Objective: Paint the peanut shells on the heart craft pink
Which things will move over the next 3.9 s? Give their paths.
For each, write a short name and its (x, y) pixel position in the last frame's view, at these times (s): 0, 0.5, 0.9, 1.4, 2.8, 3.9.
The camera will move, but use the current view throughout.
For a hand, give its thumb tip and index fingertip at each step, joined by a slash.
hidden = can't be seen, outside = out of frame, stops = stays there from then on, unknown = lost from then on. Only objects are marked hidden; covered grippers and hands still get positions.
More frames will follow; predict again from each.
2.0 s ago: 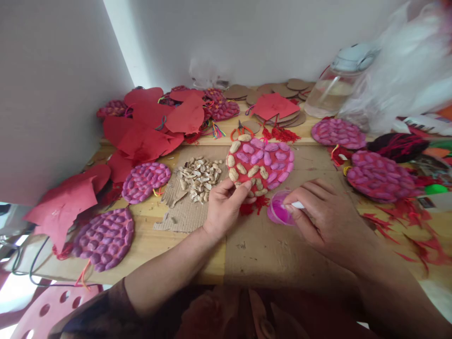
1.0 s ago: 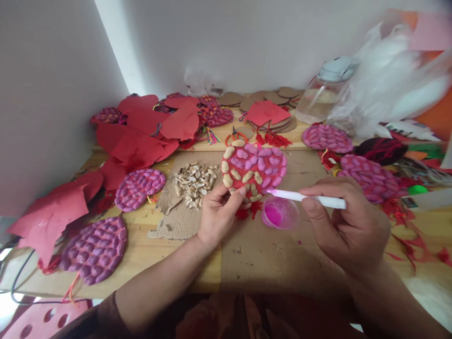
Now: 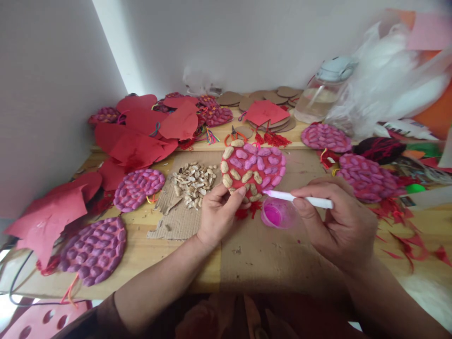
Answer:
white paintbrush pen: (299, 199) (301, 199) (294, 201) (296, 201) (287, 205) (290, 208)
left hand: (248, 188)/(247, 189) (250, 189)/(248, 190) (249, 189)/(247, 189) (249, 188)/(247, 190) (243, 182)/(238, 187) (242, 180)/(237, 185)
right hand: (296, 202)/(293, 193) (294, 202)/(292, 196) (292, 203)/(290, 198) (292, 203)/(290, 200) (287, 206)/(285, 204) (287, 208)/(286, 211)

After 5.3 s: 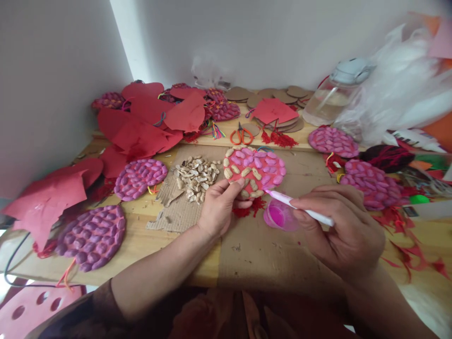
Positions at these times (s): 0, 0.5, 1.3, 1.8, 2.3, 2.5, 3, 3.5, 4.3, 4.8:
white paintbrush pen: (299, 206) (298, 206) (296, 206) (294, 205) (301, 203) (298, 203) (309, 197) (298, 200) (311, 197) (307, 200)
left hand: (250, 178)/(246, 184) (249, 178)/(245, 183) (252, 180)/(248, 185) (248, 180)/(245, 186) (247, 179)/(242, 187) (247, 179)/(243, 186) (244, 179)/(241, 186) (244, 179)/(239, 187) (246, 179)/(240, 186) (239, 183)/(240, 181)
right hand: (295, 208)/(293, 204) (295, 209)/(294, 206) (295, 208)/(291, 206) (292, 208)/(290, 204) (298, 206)/(296, 204) (297, 206)/(294, 203) (305, 201)/(304, 195) (299, 204)/(296, 201) (306, 200)/(305, 196) (303, 205)/(303, 199)

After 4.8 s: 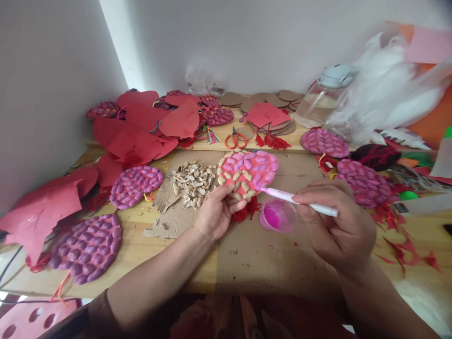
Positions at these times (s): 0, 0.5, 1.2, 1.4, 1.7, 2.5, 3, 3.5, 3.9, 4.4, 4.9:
white paintbrush pen: (299, 201) (298, 198) (286, 213) (285, 212) (284, 216) (284, 216) (315, 201) (300, 201) (297, 202) (298, 202) (301, 200)
right hand: (296, 206)/(295, 200) (296, 203)/(294, 199) (282, 212)/(282, 216) (281, 212)/(280, 215) (279, 217)/(278, 217) (280, 217)/(279, 217) (318, 204)/(315, 198) (301, 206)/(299, 201) (298, 208)/(295, 203) (298, 206)/(294, 202) (301, 204)/(297, 201)

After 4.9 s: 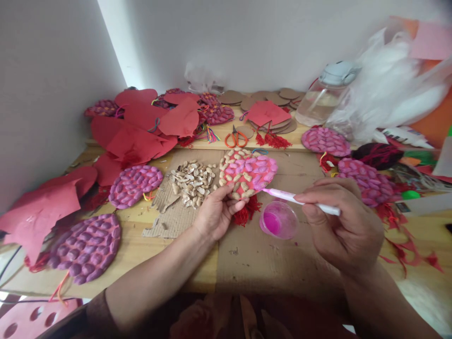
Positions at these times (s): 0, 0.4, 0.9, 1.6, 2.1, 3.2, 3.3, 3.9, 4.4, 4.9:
white paintbrush pen: (302, 201) (306, 198) (300, 199) (305, 198) (303, 203) (305, 199) (307, 197) (311, 195) (305, 212) (284, 216)
right hand: (302, 204)/(298, 201) (306, 201)/(300, 198) (302, 203)/(298, 200) (305, 203)/(302, 199) (306, 206)/(303, 205) (307, 203)/(303, 202) (308, 200)/(304, 199) (311, 200)/(308, 196) (303, 207)/(299, 210) (280, 215)/(281, 218)

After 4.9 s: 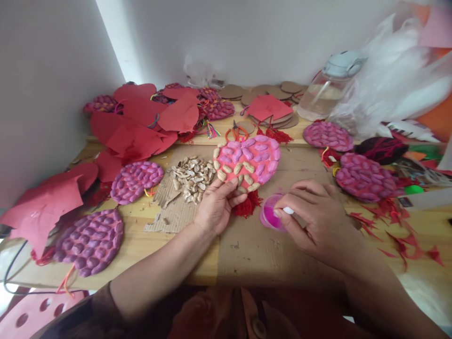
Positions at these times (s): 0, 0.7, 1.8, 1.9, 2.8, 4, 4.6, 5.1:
heart craft with pink and unpainted peanut shells: (247, 161) (239, 162) (252, 164) (251, 164) (252, 165) (251, 167) (254, 168) (257, 169)
white paintbrush pen: (285, 211) (284, 212) (309, 188) (306, 188) (300, 185) stops
left hand: (238, 180)/(232, 179) (238, 179)/(235, 183) (252, 188)/(249, 189) (253, 187)/(249, 188) (249, 185)/(247, 187) stops
right hand: (281, 210)/(283, 213) (281, 214)/(278, 214) (304, 198)/(304, 181) (301, 199)/(301, 180) (297, 191)/(292, 180) (299, 189)/(295, 179) stops

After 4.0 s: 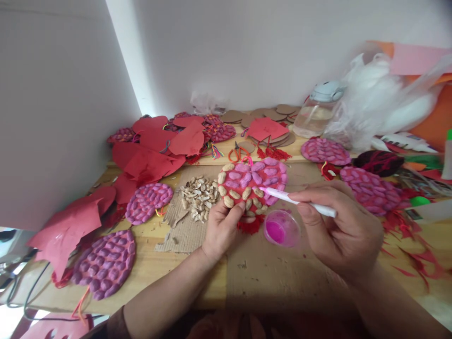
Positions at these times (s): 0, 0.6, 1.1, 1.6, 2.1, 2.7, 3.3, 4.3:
white paintbrush pen: (297, 201) (296, 199) (298, 201) (296, 202) (305, 202) (304, 204) (299, 208) (297, 216)
left hand: (248, 201)/(247, 203) (249, 202)/(248, 204) (250, 202)/(248, 205) (249, 200)/(246, 205) (252, 204)/(247, 206) (251, 203)/(247, 205) (251, 202)/(247, 207) (242, 195)/(238, 195)
right hand: (296, 206)/(291, 197) (296, 206)/(291, 199) (298, 208)/(293, 200) (296, 206)/(290, 200) (304, 205)/(299, 199) (301, 205)/(295, 200) (296, 208)/(293, 205) (293, 211)/(295, 219)

